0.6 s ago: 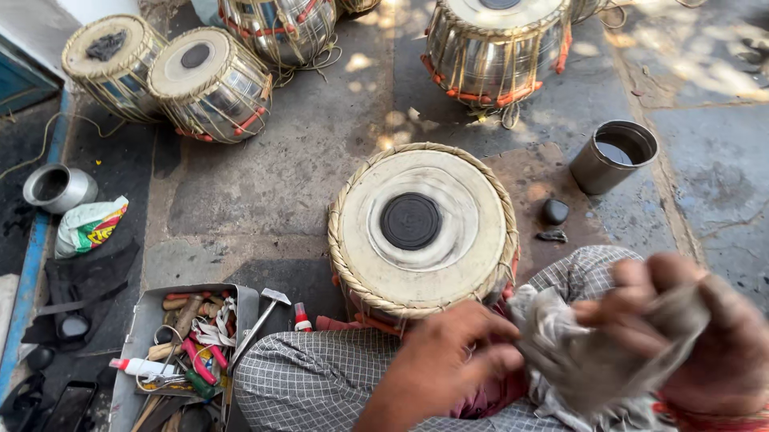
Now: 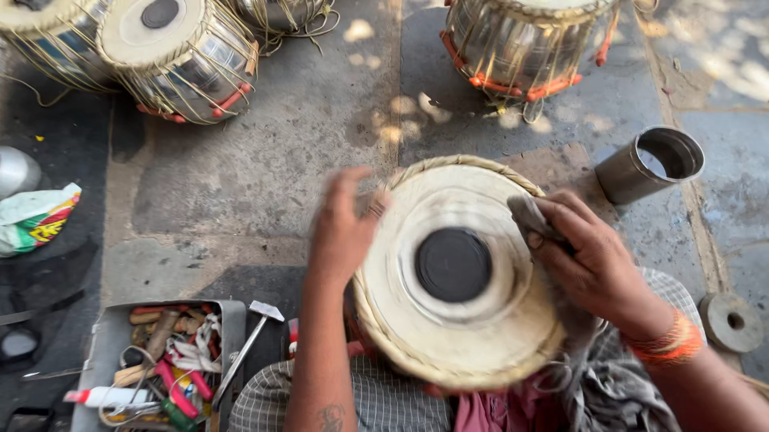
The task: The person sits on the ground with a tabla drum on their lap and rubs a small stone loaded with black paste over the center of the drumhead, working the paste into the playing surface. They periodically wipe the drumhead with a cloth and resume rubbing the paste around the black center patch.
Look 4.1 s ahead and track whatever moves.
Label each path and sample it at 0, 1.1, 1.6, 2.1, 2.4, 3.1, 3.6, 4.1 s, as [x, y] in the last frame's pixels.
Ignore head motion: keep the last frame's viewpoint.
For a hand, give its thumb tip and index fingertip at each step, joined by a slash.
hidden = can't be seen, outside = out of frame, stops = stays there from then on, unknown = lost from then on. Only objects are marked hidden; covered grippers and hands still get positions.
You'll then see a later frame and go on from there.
tabla drum with cream head and black center: [459, 271] [473, 276] [460, 258] [480, 262] [486, 261] [486, 261] [486, 261] [453, 254]
grey cloth rag: [589, 330] [621, 371] [658, 402] [661, 428] [695, 412] outside outside [690, 411]
left hand: [392, 201]/[381, 183] [389, 205]/[390, 184] [373, 188]/[371, 174] [455, 277]/[409, 230] [594, 395]/[571, 387] outside [457, 352]/[446, 338] [360, 208]/[350, 194]
right hand: [541, 247]/[526, 208] [543, 313]/[504, 269] [499, 321]/[484, 285] [644, 338]/[602, 324] [707, 326]/[665, 286] outside/[600, 389] outside [509, 292]/[510, 266]

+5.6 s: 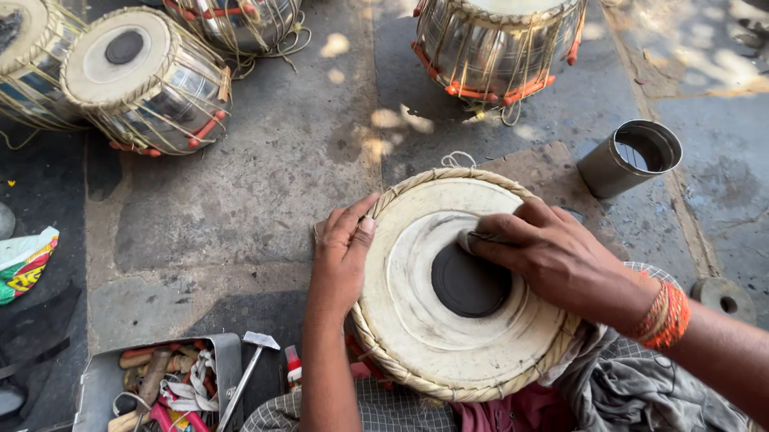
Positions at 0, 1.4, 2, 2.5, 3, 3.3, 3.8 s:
tabla drum with cream head and black center: [466, 283] [453, 274] [461, 265] [460, 272] [451, 275] [450, 271] [445, 274]
grey cloth rag: [619, 372] [608, 390] [614, 378] [610, 373] [592, 363] [577, 309] [613, 355]
left hand: [373, 221]/[374, 198] [364, 232]/[360, 205] [380, 217]/[368, 185] [368, 225]/[369, 198] [358, 229]/[360, 204] [354, 228]/[356, 201] [350, 226]/[353, 200]
right hand: [508, 267]/[465, 241] [503, 252]/[484, 224] [495, 210]/[487, 186] [499, 280]/[488, 257] [462, 212]/[467, 212] [440, 296]/[441, 288] outside

